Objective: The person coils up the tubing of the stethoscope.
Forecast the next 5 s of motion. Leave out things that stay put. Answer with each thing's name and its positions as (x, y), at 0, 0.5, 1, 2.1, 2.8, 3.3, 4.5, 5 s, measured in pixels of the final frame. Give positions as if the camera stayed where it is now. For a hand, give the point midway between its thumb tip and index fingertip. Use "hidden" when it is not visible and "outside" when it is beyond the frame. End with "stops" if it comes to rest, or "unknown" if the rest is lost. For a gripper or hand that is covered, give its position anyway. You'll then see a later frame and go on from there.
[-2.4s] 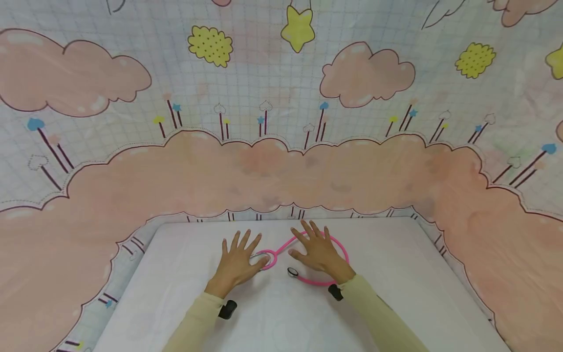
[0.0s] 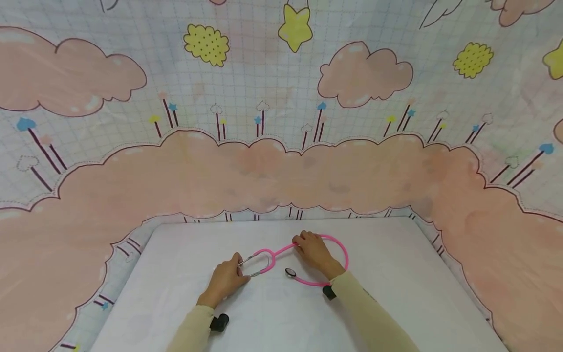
pink stethoscope: (283, 250) (283, 249) (284, 246) (288, 251) (295, 254) (294, 255) (291, 258) (292, 261)
left hand: (241, 271) (245, 270) (247, 266) (249, 267) (259, 271) (263, 274) (270, 271) (271, 264)
right hand: (289, 246) (289, 244) (292, 246) (303, 252) (305, 242) (293, 236) (274, 242) (274, 249)

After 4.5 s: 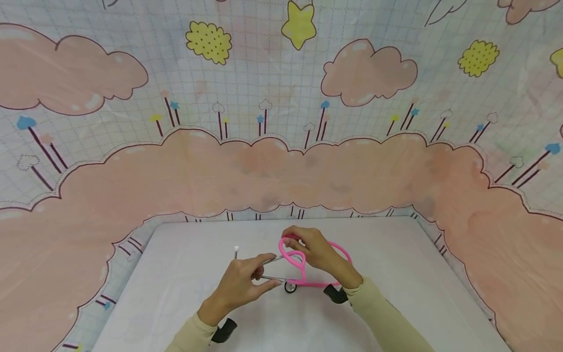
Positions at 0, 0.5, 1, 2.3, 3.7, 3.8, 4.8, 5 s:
pink stethoscope: (294, 258) (295, 261) (287, 249) (269, 242) (280, 256) (282, 257) (294, 271) (296, 272)
left hand: (273, 271) (274, 265) (267, 255) (249, 239) (263, 254) (264, 256) (279, 272) (280, 273)
right hand: (277, 242) (276, 249) (280, 258) (287, 272) (294, 270) (295, 266) (292, 260) (289, 259)

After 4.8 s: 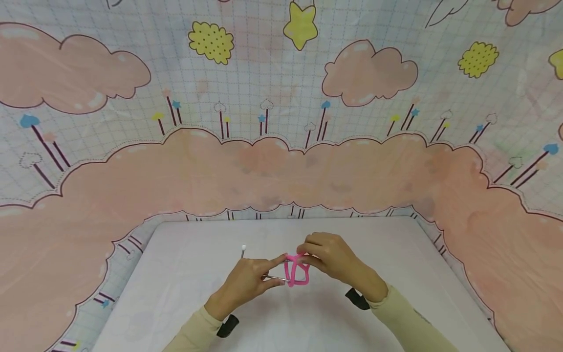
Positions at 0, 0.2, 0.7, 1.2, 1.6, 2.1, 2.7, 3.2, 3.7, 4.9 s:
pink stethoscope: (295, 270) (297, 271) (299, 272) (299, 269) (297, 264) (283, 248) (270, 236) (265, 235) (261, 233) (277, 244)
left hand: (280, 270) (281, 272) (284, 275) (285, 272) (281, 266) (269, 252) (256, 242) (251, 240) (247, 237) (262, 246)
right hand: (293, 259) (290, 258) (285, 255) (285, 251) (281, 249) (284, 252) (288, 257) (292, 265) (294, 268) (300, 273)

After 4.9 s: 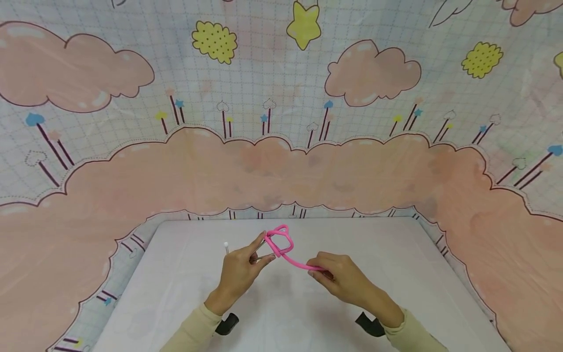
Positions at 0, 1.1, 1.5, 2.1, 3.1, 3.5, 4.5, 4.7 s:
pink stethoscope: (279, 243) (296, 266) (299, 274) (300, 276) (297, 268) (289, 255) (274, 248) (274, 249)
left hand: (264, 246) (282, 266) (284, 275) (285, 277) (282, 269) (274, 258) (261, 249) (261, 250)
right hand: (302, 272) (294, 256) (291, 257) (289, 258) (284, 256) (289, 257) (286, 273) (285, 274)

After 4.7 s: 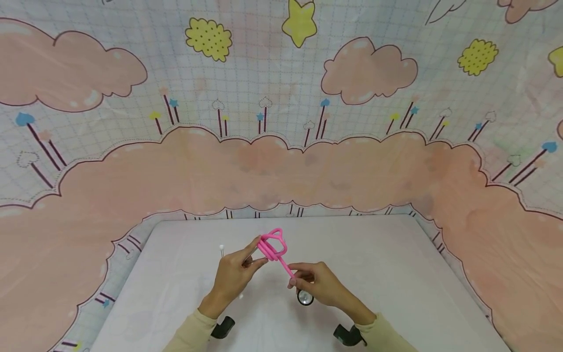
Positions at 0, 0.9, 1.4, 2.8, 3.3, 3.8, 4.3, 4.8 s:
pink stethoscope: (272, 248) (276, 252) (279, 250) (284, 253) (286, 257) (287, 258) (290, 260) (289, 263)
left hand: (259, 250) (263, 252) (265, 251) (271, 256) (274, 262) stops
right hand: (282, 274) (281, 271) (282, 270) (288, 263) (294, 255) (289, 257) stops

